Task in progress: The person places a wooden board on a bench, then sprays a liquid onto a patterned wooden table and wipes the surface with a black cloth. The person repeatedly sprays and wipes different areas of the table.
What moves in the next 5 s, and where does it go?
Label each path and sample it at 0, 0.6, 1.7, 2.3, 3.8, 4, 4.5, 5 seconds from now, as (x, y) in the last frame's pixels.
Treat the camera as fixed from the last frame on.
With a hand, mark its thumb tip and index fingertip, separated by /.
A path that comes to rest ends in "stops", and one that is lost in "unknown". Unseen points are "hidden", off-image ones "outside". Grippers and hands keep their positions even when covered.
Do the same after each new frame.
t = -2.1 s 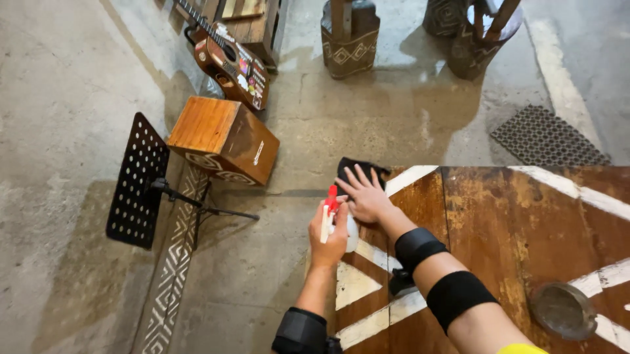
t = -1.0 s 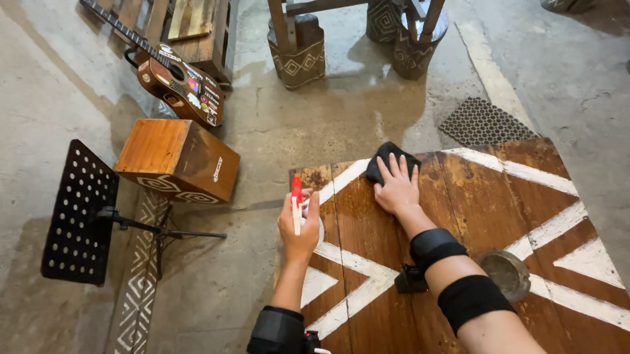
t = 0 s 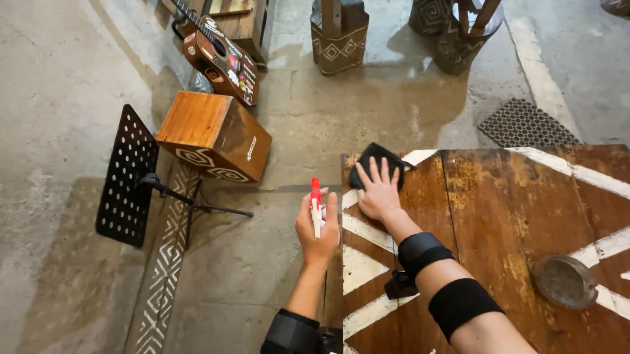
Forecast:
white spray bottle with red nozzle: (317, 209) (343, 206) (365, 217) (320, 239) (436, 244) (422, 268) outside outside
black cloth: (377, 167) (371, 190) (453, 190) (371, 196) (496, 221) (508, 224) (500, 284) (502, 319)
left hand: (333, 197)/(325, 191) (357, 191)/(352, 187) (381, 203)/(373, 198) (334, 226)/(327, 220) (458, 231)/(446, 228) (447, 254)/(430, 251) outside/(410, 349) outside
right hand: (359, 192)/(358, 163) (364, 221)/(354, 192) (423, 210)/(432, 181) (354, 224)/(348, 195) (480, 236)/(488, 214) (508, 239)/(515, 217) (510, 288)/(511, 265) (513, 326)/(516, 300)

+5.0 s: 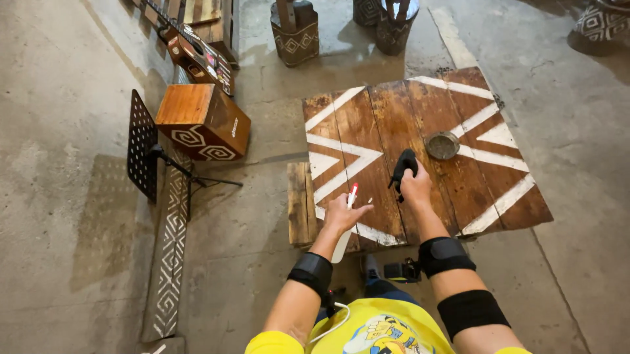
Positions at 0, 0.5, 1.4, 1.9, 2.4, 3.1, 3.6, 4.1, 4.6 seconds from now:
white spray bottle with red nozzle: (346, 216) (339, 229) (332, 221) (334, 184) (327, 143) (311, 140) (303, 141) (300, 146) (327, 136)
black cloth: (405, 169) (398, 180) (392, 182) (389, 170) (384, 142) (369, 126) (340, 122) (314, 134) (362, 126)
left hand: (372, 209)/(350, 207) (365, 228)/(345, 228) (355, 230)/(339, 220) (355, 184)/(338, 178) (342, 139)/(334, 137) (319, 129)/(313, 127) (309, 130)/(307, 127) (306, 137)/(306, 135) (334, 127)/(332, 124)
right hand: (409, 169)/(412, 157) (403, 180)/(406, 169) (396, 183)/(400, 170) (391, 172)/(396, 160) (387, 146)/(391, 134) (355, 141)/(360, 117) (327, 139)/(326, 117) (309, 157)/(302, 139) (354, 144)/(352, 122)

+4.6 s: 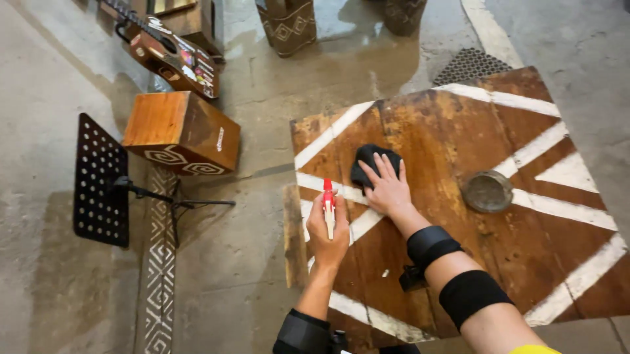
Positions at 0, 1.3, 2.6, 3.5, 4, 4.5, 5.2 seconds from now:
white spray bottle with red nozzle: (329, 210) (295, 248) (371, 237) (325, 252) (292, 270) (311, 276) (377, 291)
black cloth: (375, 166) (359, 188) (416, 193) (410, 194) (335, 210) (340, 232) (440, 211)
left hand: (339, 199)/(335, 191) (303, 233)/(297, 228) (384, 224)/(378, 217) (332, 238)/(329, 231) (297, 255)/(295, 247) (318, 263)/(317, 254) (386, 276)/(383, 269)
right hand: (366, 189)/(362, 161) (343, 210)/(341, 182) (401, 214)/(401, 188) (384, 212)/(391, 185) (320, 234)/(316, 208) (334, 258)/(326, 235) (426, 230)/(427, 205)

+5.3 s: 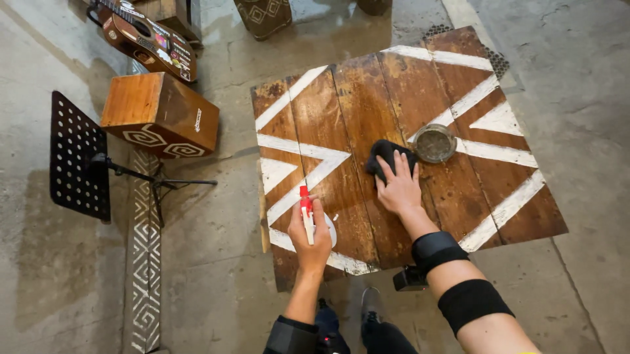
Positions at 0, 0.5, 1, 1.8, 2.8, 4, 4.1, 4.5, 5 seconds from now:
white spray bottle with red nozzle: (309, 216) (286, 219) (243, 223) (256, 237) (330, 237) (320, 303) (321, 302) (318, 278) (291, 260)
black cloth: (390, 160) (387, 169) (316, 177) (297, 205) (416, 199) (409, 240) (411, 240) (412, 214) (402, 197)
left hand: (316, 203)/(316, 198) (292, 205)/(294, 201) (249, 211)/(250, 206) (262, 223)/(262, 216) (340, 223)/(342, 223) (347, 299)/(325, 296) (345, 298)/(326, 292) (342, 275)/(330, 262) (305, 244)/(299, 240)
right hand: (377, 179)/(379, 155) (357, 184)/(376, 161) (297, 199)/(298, 175) (294, 230)/(286, 211) (418, 216)/(408, 194) (406, 251)/(419, 231) (408, 251)/(421, 231) (409, 226)/(419, 206) (378, 212)/(389, 188)

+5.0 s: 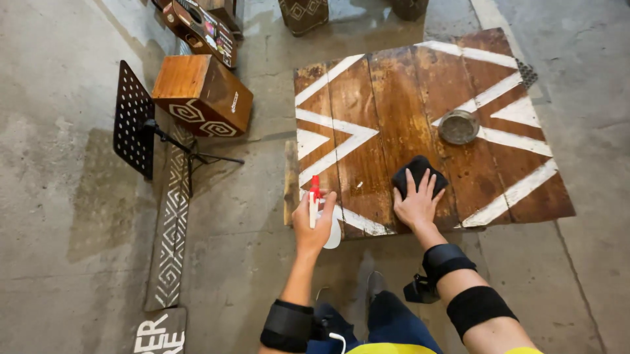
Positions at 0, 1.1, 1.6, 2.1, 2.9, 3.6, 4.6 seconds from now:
white spray bottle with red nozzle: (318, 208) (262, 221) (291, 220) (344, 221) (290, 227) (266, 229) (393, 215)
black cloth: (419, 178) (314, 182) (339, 199) (402, 189) (373, 203) (308, 218) (426, 207)
left hand: (333, 195)/(326, 193) (271, 209)/(269, 206) (303, 207)/(299, 203) (356, 209)/(352, 205) (302, 215)/(300, 212) (276, 217)/(274, 213) (402, 198)/(397, 199)
right hand: (396, 191)/(408, 169) (305, 205)/(298, 182) (332, 219)/(328, 197) (390, 208)/(392, 184) (356, 223)/(360, 197) (312, 242)/(295, 224) (438, 215)/(434, 198)

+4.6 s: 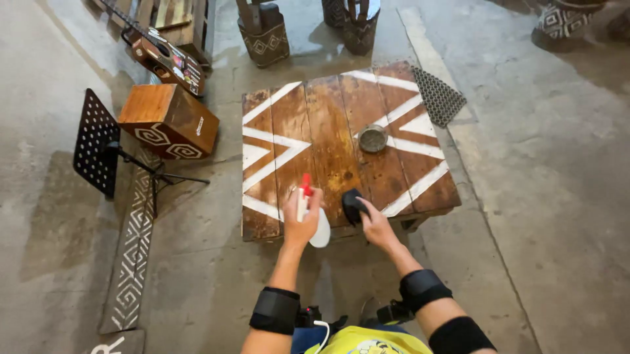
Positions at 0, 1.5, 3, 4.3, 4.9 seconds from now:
white spray bottle with red nozzle: (309, 206) (381, 230) (335, 195) (327, 182) (343, 162)
black cloth: (353, 206) (430, 184) (397, 163) (339, 165) (371, 164)
left hand: (315, 192)/(313, 193) (399, 216)/(382, 219) (353, 186)/(339, 189) (339, 173)/(329, 171) (357, 149)/(347, 150)
right hand: (363, 212)/(359, 197) (440, 187)/(438, 175) (397, 174)/(406, 152) (335, 188)/(327, 166) (371, 180)/(361, 164)

